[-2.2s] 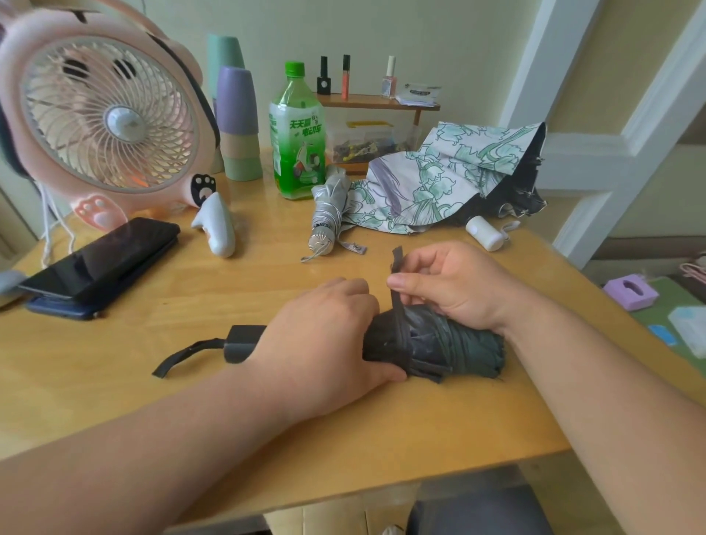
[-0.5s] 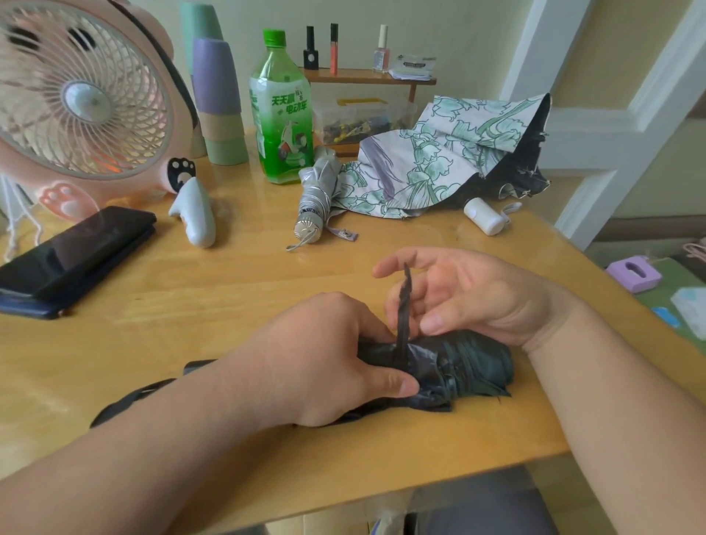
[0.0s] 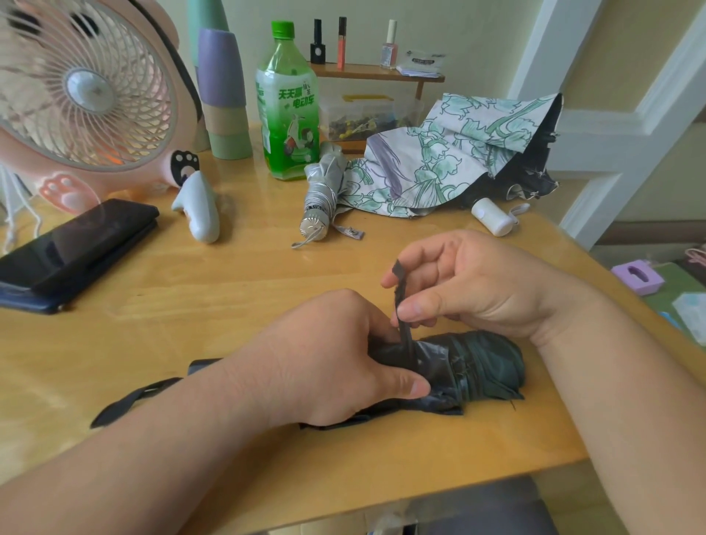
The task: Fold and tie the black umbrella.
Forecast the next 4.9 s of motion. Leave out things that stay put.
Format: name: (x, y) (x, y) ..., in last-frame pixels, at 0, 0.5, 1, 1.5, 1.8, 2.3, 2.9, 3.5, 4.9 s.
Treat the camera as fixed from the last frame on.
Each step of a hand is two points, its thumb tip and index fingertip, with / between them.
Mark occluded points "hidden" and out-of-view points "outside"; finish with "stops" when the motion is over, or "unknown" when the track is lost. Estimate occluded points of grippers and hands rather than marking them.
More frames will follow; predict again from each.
black folding umbrella: (373, 375) (362, 317) (355, 335) (354, 327) (341, 339) (345, 338) (343, 339) (342, 348) (376, 331)
left hand: (429, 379)/(381, 364) (400, 325)/(352, 310) (403, 349)/(373, 318) (423, 300)/(384, 266) (395, 311)/(394, 300) (387, 301)/(390, 305) (384, 303)/(380, 304) (391, 308)/(387, 308) (426, 342)/(392, 326)
right hand: (398, 323)/(385, 290) (393, 247)/(395, 239) (389, 270)/(396, 268) (385, 271)/(391, 275) (397, 289)/(397, 285) (406, 297)/(398, 275) (401, 296)/(415, 280) (395, 305)/(409, 292) (382, 294)/(416, 284)

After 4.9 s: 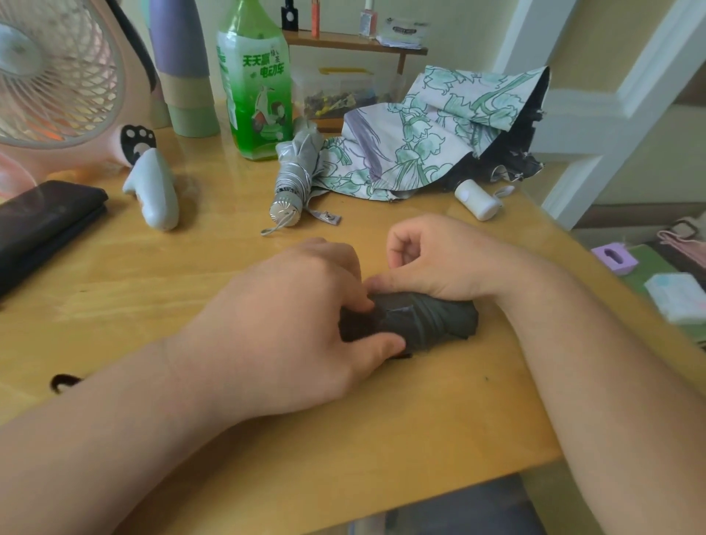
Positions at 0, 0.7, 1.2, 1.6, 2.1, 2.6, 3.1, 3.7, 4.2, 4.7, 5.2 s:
black folding umbrella: (353, 325) (280, 239) (302, 294) (304, 267) (303, 197) (308, 209) (311, 239) (283, 222) (296, 222) (286, 246) (278, 247)
left hand: (406, 340)/(370, 321) (321, 173)/(336, 220) (350, 245)/(361, 285) (326, 198)/(346, 239) (243, 131)/(289, 175) (267, 161)/(289, 186) (279, 168)/(278, 193) (242, 144)/(268, 157) (253, 166)/(267, 171) (256, 172)/(277, 180) (249, 164)/(232, 179)
right hand: (360, 285)/(397, 273) (330, 138)/(338, 178) (322, 136)/(316, 174) (301, 152)/(274, 197) (296, 182)/(290, 209) (297, 181)/(262, 219) (283, 155)/(250, 230) (257, 239)/(271, 246) (262, 197)/(281, 218) (358, 162)/(352, 147) (317, 194)/(303, 199)

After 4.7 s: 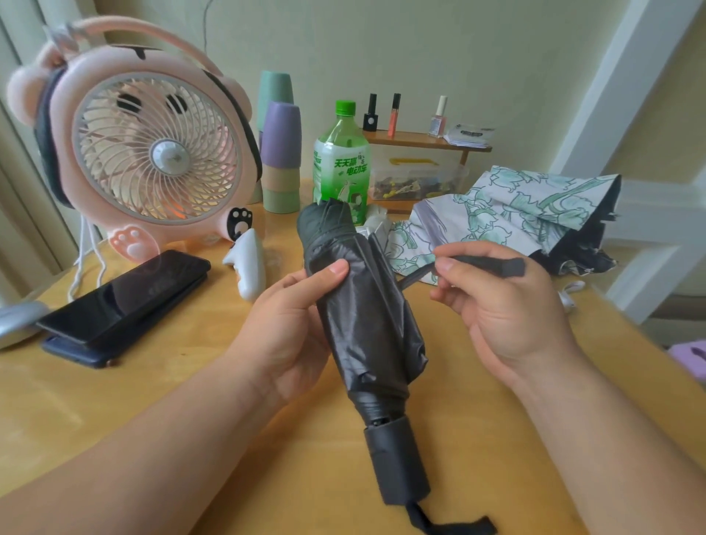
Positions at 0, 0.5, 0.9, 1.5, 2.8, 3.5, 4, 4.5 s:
black folding umbrella: (364, 336) (357, 337) (359, 337) (355, 329) (352, 333) (361, 325) (346, 325) (356, 332)
left hand: (347, 271)/(359, 272) (344, 264)/(327, 275) (346, 263)/(333, 278) (339, 259)/(327, 271) (384, 300)/(388, 287) (378, 295)/(396, 275) (382, 291)/(354, 296) (398, 329)/(380, 331)
right hand: (437, 267)/(435, 255) (397, 291)/(380, 291) (398, 278)/(391, 280) (442, 262)/(453, 268) (417, 270)/(407, 285) (416, 273)/(405, 275) (427, 274)/(416, 276) (374, 304)/(368, 305)

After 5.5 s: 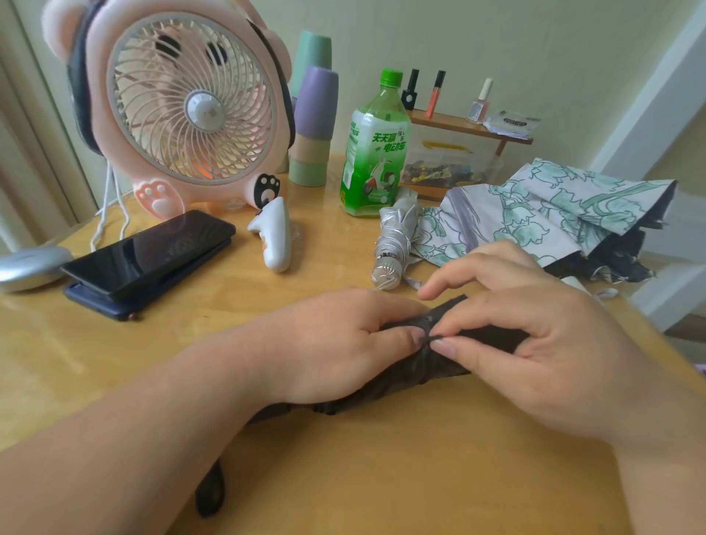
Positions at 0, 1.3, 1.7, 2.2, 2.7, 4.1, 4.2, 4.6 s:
black folding umbrella: (392, 370) (407, 395) (411, 400) (400, 384) (400, 383) (399, 305) (395, 290) (390, 262)
left hand: (426, 326)/(431, 337) (424, 349)/(425, 368) (431, 352)/(439, 359) (433, 422)/(411, 372) (431, 421)/(404, 381) (423, 275)/(447, 294) (413, 263)/(432, 287) (395, 218)/(419, 243)
right hand: (440, 338)/(431, 346) (424, 379)/(429, 365) (429, 382)/(441, 373) (438, 378)/(432, 358) (421, 382)/(429, 358) (439, 254)/(409, 283) (420, 276)/(394, 293) (433, 238)/(372, 251)

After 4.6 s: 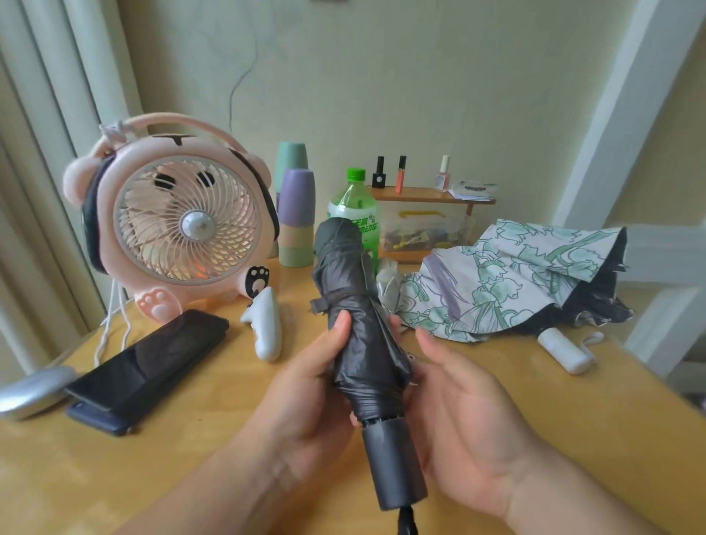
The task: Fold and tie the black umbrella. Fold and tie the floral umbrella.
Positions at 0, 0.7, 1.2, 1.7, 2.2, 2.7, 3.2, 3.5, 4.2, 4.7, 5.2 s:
black folding umbrella: (366, 347) (417, 330) (419, 316) (411, 323) (425, 318) (433, 311) (428, 312) (428, 310) hidden hidden hidden
floral folding umbrella: (518, 281) (518, 281) (518, 281) (518, 281) (518, 281) (537, 286) (643, 283) outside (679, 240) (460, 319) (427, 343)
left hand: (363, 311)/(394, 323) (403, 297)/(397, 284) (421, 291)/(411, 299) (431, 376)/(415, 309) (459, 349)/(427, 306) (463, 362)/(445, 337) (466, 343)/(423, 313) (483, 350)/(435, 308) (518, 283)/(500, 252) (381, 322)/(381, 330) (454, 429)/(433, 381)
right hand: (394, 330)/(348, 341) (409, 331)/(408, 346) (411, 301)/(428, 315) (402, 327)/(418, 305) (529, 299)/(558, 268) (537, 312)/(572, 285) (668, 309)/(690, 304) outside (681, 281)/outside (433, 425)/(487, 345) (571, 300)/(588, 340)

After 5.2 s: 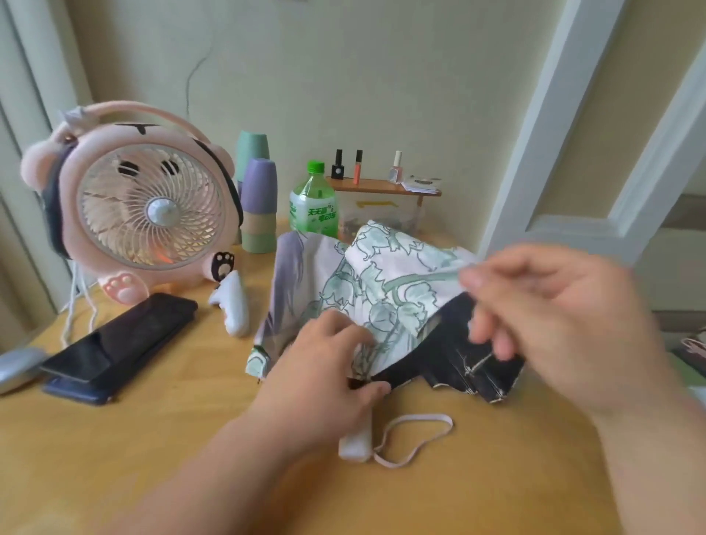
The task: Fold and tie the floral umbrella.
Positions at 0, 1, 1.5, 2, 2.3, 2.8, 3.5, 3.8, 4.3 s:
floral folding umbrella: (375, 311) (378, 294) (382, 314) (368, 323) (372, 320) (385, 308) (419, 326) (481, 374) (507, 447)
left hand: (393, 372)/(379, 339) (361, 332)/(340, 300) (360, 324)/(375, 334) (390, 349)/(394, 359) (373, 319)/(377, 335) (345, 291)/(379, 343) (434, 390)/(464, 312) (478, 327)/(445, 228) (521, 365)/(462, 233)
right hand: (462, 266)/(470, 291) (445, 285)/(454, 248) (418, 280)/(425, 252) (383, 305)/(378, 272) (380, 332)/(386, 254) (404, 393)/(445, 358) (469, 335)/(481, 349) (569, 219)/(595, 257) (471, 184)/(502, 226)

